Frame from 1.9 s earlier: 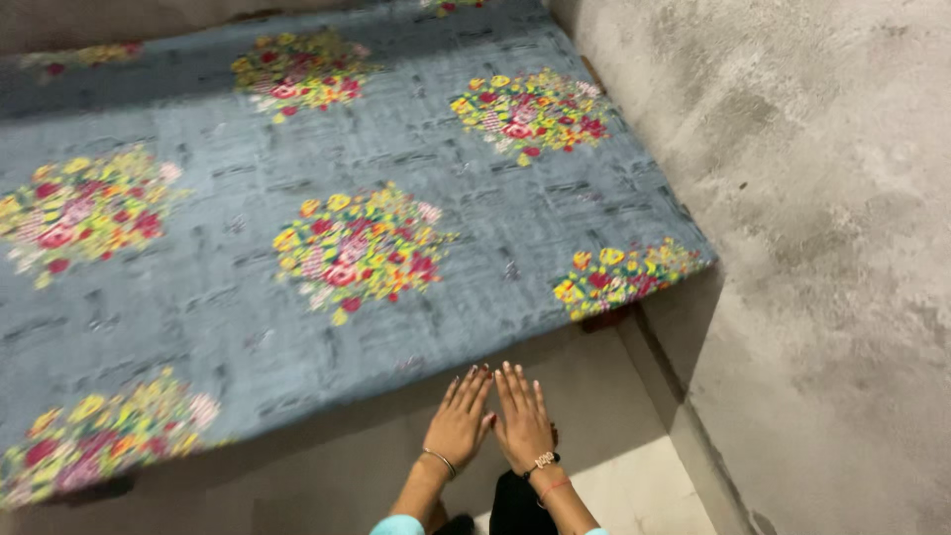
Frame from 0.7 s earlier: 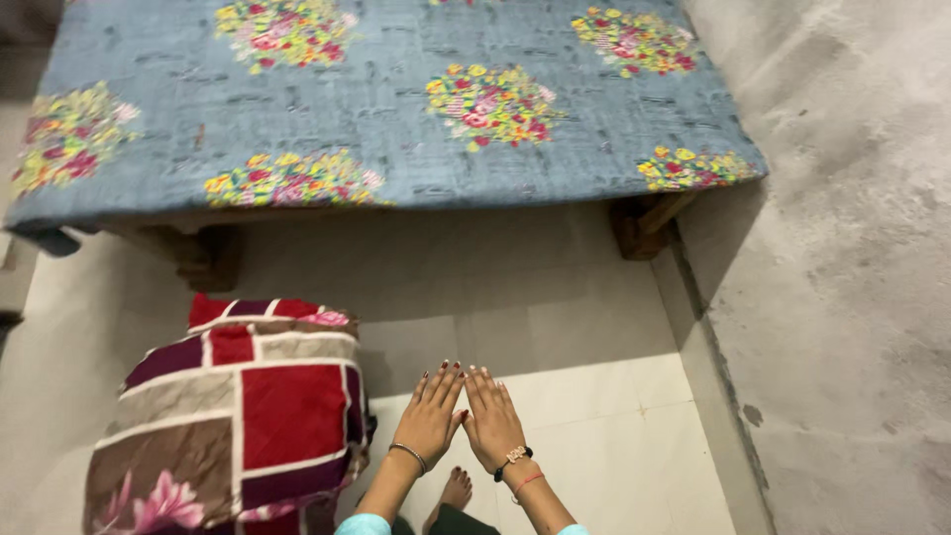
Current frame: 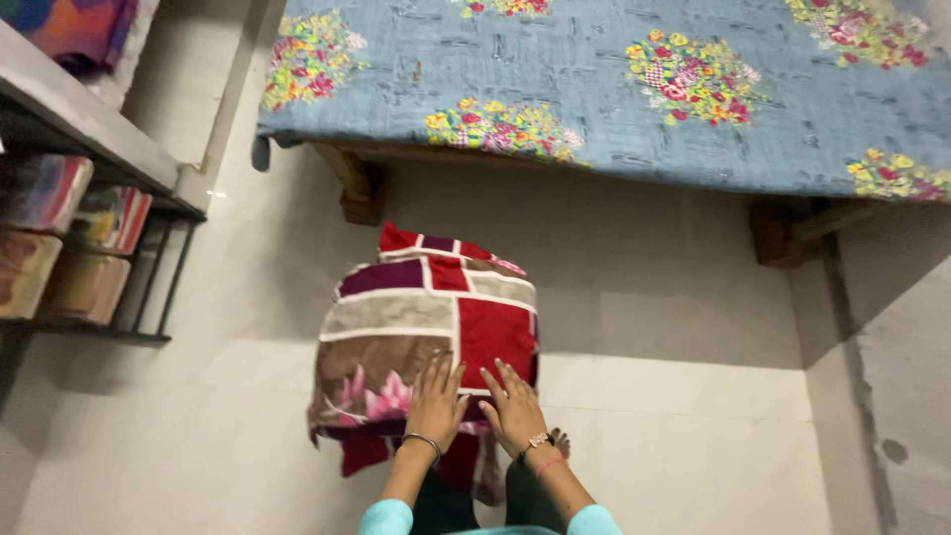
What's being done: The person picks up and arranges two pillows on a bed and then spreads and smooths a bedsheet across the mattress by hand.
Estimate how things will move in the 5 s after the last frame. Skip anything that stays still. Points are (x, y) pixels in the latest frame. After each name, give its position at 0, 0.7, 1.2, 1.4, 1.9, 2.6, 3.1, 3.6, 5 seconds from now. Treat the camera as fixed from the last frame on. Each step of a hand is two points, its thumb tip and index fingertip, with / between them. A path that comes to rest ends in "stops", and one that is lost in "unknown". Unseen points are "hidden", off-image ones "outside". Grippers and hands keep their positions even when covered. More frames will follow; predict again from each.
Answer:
red, purple and brown patchwork pillow: (428, 342) (403, 336) (418, 335) (426, 339) (561, 329) (718, 187) (766, 93) (830, 27) (843, 36)
left hand: (467, 399)/(459, 363) (336, 340)/(309, 332) (338, 331)/(317, 346) (349, 333)/(336, 346) (476, 317)/(465, 308) (651, 160)/(632, 149) (688, 97)/(680, 101) (778, 117)/(769, 107) (768, 78)/(771, 76)
right hand: (482, 405)/(485, 369) (496, 353)/(520, 341) (508, 347)/(521, 355) (519, 346)/(522, 345) (658, 343)/(658, 336) (800, 216)/(806, 209) (842, 99)/(847, 92) outside (770, 121)/(759, 129)

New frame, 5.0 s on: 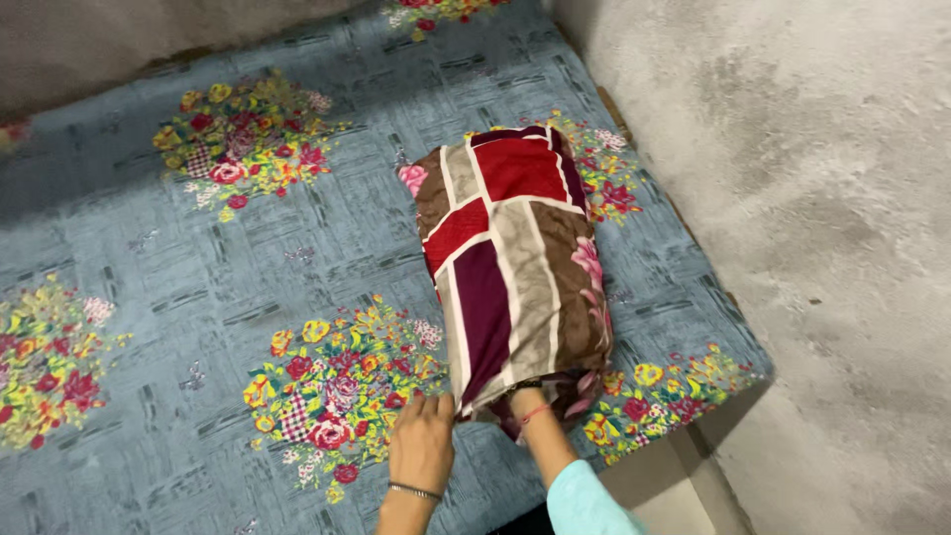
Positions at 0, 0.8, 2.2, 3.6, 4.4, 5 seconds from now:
red, purple and brown patchwork pillow: (513, 267) (499, 292) (555, 261) (527, 250) (528, 251) (610, 197)
left hand: (439, 420)/(444, 408) (442, 437)/(446, 417) (524, 301)/(529, 310) (415, 193)/(411, 196) (485, 280)/(446, 279) (516, 233)/(529, 233)
right hand: (501, 344)/(498, 346) (631, 425)/(622, 409) (634, 247)/(628, 249) (576, 150)/(584, 152) (587, 231)/(589, 215) (556, 215)/(552, 192)

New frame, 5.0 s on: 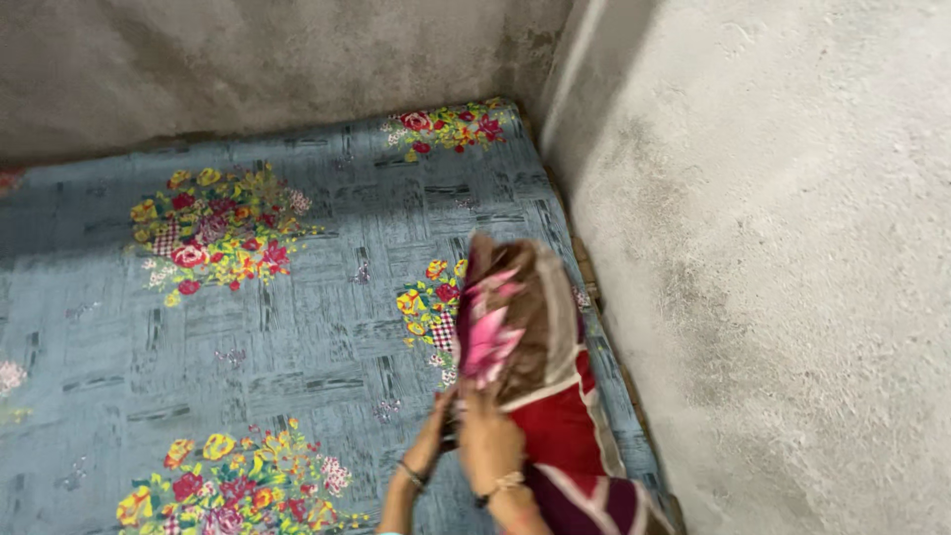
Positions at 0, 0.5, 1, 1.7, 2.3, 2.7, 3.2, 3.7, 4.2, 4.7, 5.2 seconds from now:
red, purple and brown patchwork pillow: (538, 389) (479, 401) (489, 414) (475, 375) (502, 230) (491, 219) (494, 223) (497, 219) (489, 217) (491, 191) (490, 204)
left hand: (437, 400)/(458, 393) (419, 491)/(389, 495) outside (445, 396)/(410, 377) (442, 241)/(435, 226) (434, 263)/(407, 260) (438, 324)/(432, 317) (431, 354)/(414, 354) (430, 297)/(438, 305) (417, 271)/(416, 259) (422, 317)/(417, 320)
right hand: (463, 415)/(466, 386) (586, 466)/(595, 447) outside (529, 382)/(548, 358) (556, 187)/(553, 187) (570, 234)/(582, 225) (604, 270)/(600, 270) (599, 305)/(609, 292) (584, 266)/(571, 292) (587, 237)/(591, 228) (569, 260)/(576, 236)

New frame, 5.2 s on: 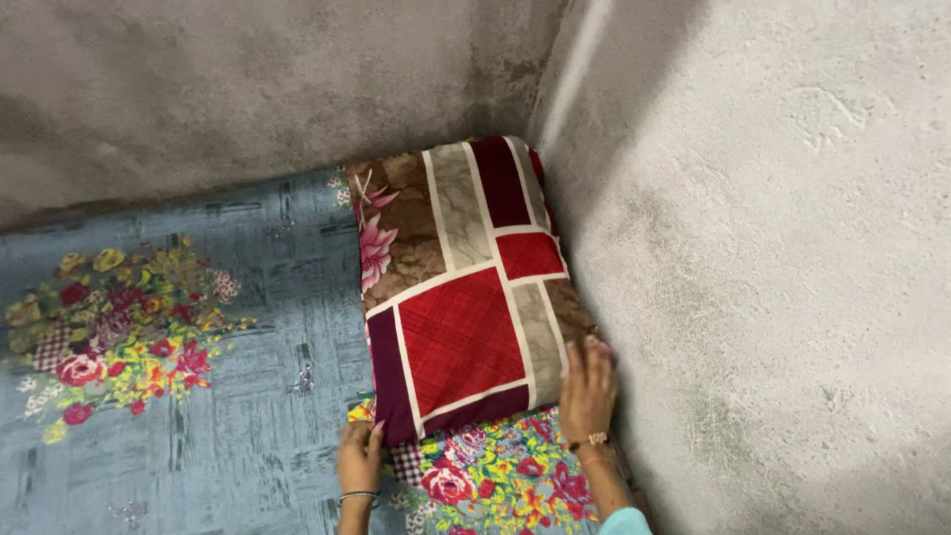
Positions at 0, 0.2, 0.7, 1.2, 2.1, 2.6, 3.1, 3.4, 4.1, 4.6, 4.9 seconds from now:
red, purple and brown patchwork pillow: (468, 285) (460, 289) (458, 287) (463, 333) stops
left hand: (380, 428)/(374, 430) (366, 425)/(357, 430) (357, 426)/(348, 430) outside/(428, 533) outside outside outside outside outside outside outside
right hand: (565, 371)/(575, 342) (570, 384)/(584, 354) (541, 421)/(550, 368) outside/(462, 518) outside outside outside outside outside outside outside

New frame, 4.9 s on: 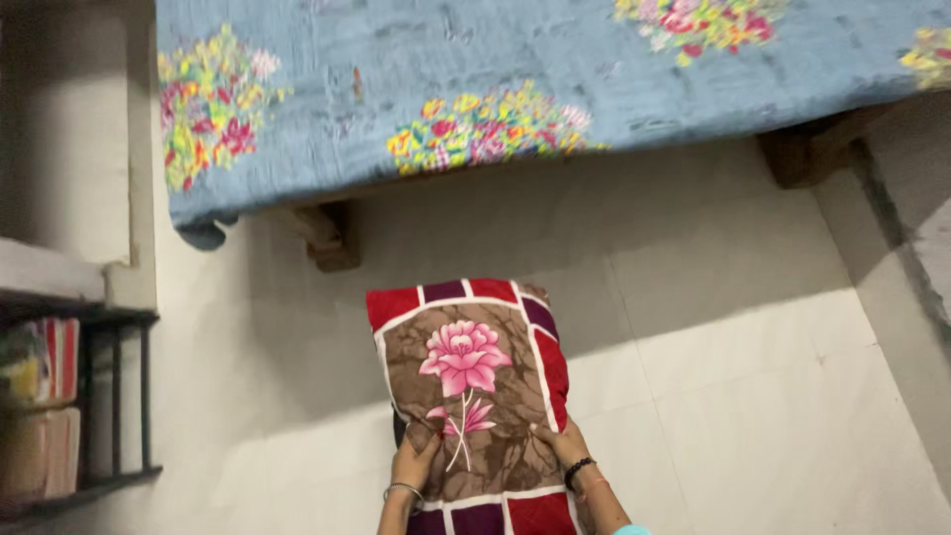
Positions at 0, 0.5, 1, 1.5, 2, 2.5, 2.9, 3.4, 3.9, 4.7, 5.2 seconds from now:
patchwork pillow with large pink flower: (475, 416) (570, 398) (798, 349) outside outside outside outside outside outside outside (885, 28)
left hand: (440, 433)/(424, 418) (523, 403)/(514, 370) (761, 322)/(751, 285) (942, 133)/(944, 96) outside outside outside (899, 23)/(840, 0) (891, 15)/(861, 41) (915, 101)/(875, 119) (882, 147)/(857, 153)
right hand: (533, 426)/(538, 408) (661, 399)/(657, 385) (919, 350)/(919, 354) outside outside outside outside outside outside outside outside

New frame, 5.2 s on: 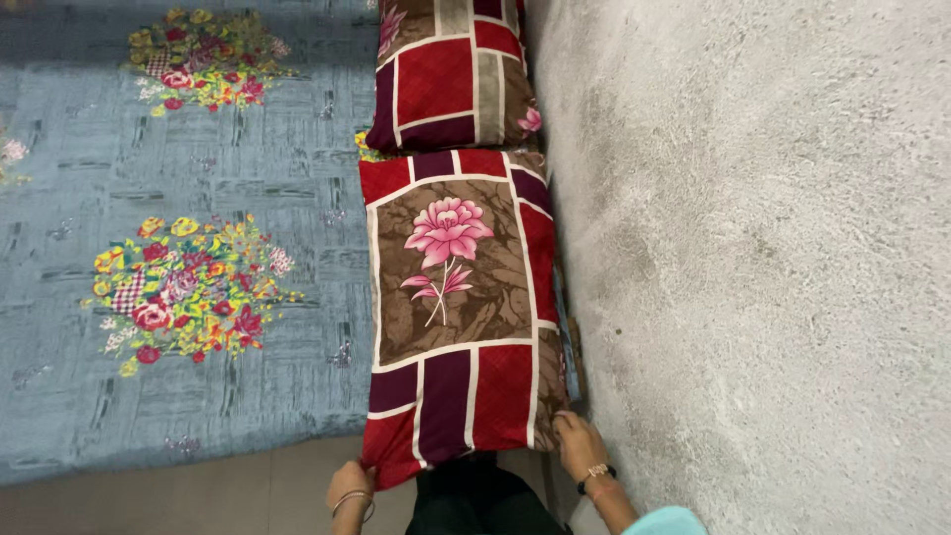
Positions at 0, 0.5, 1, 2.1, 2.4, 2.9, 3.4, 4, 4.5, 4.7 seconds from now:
patchwork pillow with large pink flower: (458, 305) (465, 303) (458, 275) (469, 245) (453, 229) (461, 221) stops
left hand: (373, 464)/(359, 462) (398, 403)/(389, 395) (417, 293)/(416, 287) (385, 188)/(392, 206) (365, 171)/(359, 169) (373, 154)/(375, 158) (367, 162)/(370, 169) (383, 179)/(374, 182) (377, 173)/(370, 172) (367, 173)/(362, 172)
right hand: (561, 430)/(556, 420) (573, 412)/(578, 409) (523, 263)/(531, 237) (565, 164)/(568, 177) (532, 151)/(534, 132) (544, 130)/(547, 123) (551, 144)/(551, 142) (551, 141)/(552, 137) (550, 148)/(551, 143) (543, 151)/(547, 140)

